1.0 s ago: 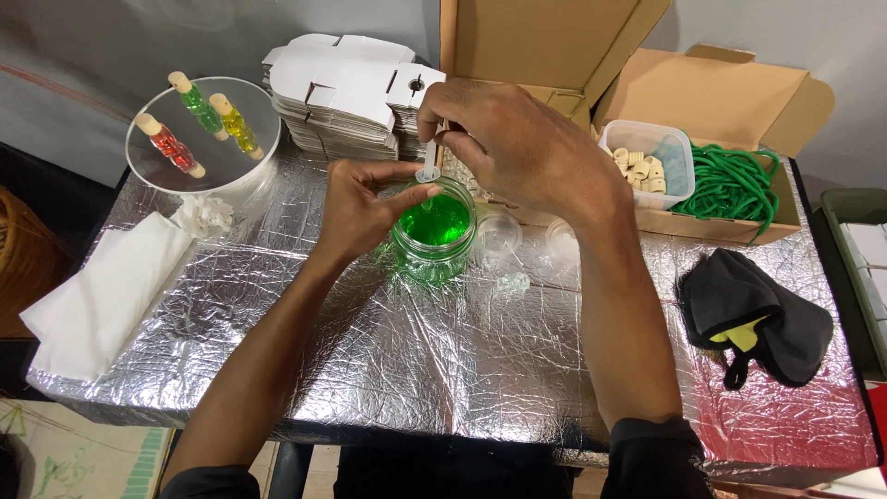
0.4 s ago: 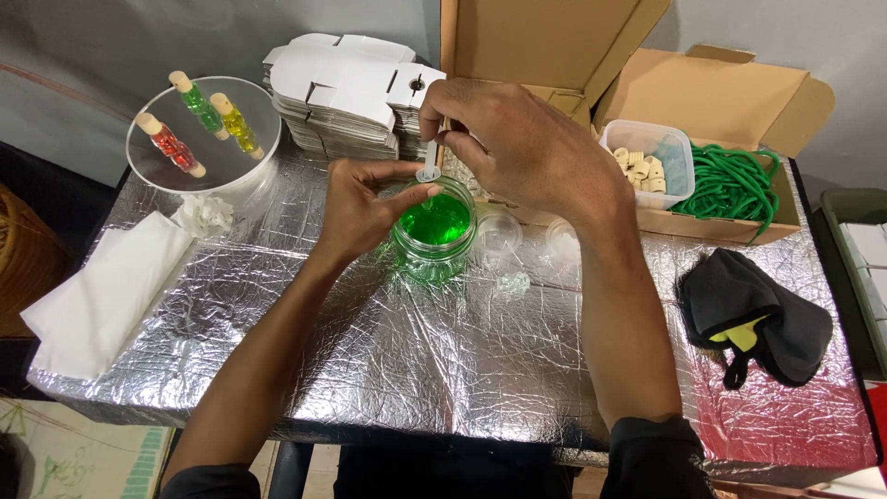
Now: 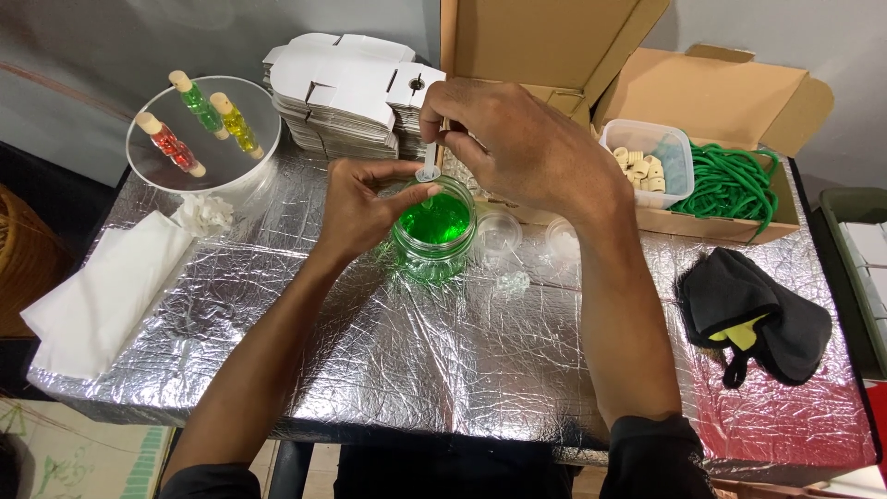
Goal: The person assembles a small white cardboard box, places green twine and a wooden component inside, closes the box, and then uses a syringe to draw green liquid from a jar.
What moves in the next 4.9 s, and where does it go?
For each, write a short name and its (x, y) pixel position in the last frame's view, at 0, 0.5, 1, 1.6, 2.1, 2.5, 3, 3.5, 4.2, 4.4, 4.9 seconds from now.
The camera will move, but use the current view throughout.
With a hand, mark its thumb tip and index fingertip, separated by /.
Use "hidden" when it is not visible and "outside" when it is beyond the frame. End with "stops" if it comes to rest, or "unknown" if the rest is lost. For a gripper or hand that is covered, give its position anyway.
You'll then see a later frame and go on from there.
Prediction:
clear plastic syringe: (430, 171) (440, 173) (448, 163) (458, 164) (460, 158) (460, 152) (450, 148) (454, 112) (446, 117) (443, 116) (434, 111)
small clear glass bottle: (511, 284) (511, 284) (511, 284) (511, 284) (479, 247) (452, 217) (418, 184) (431, 192) stops
left hand: (437, 188)/(428, 169) (427, 174)/(421, 141) (508, 299)/(519, 304) (489, 298)/(532, 276) (515, 318)/(541, 310) (457, 228)/(443, 204) (430, 184)/(422, 159) (443, 199)/(440, 172) stops
right hand: (450, 134)/(441, 144) (436, 132)/(422, 117) (449, 122)/(448, 118) (456, 125)/(448, 125) (453, 126)/(444, 99) (461, 121)/(463, 77) (452, 98)/(457, 80) (474, 34)/(485, 27) (457, 45)/(465, 35) (452, 50)/(460, 34) (436, 132)/(437, 30)

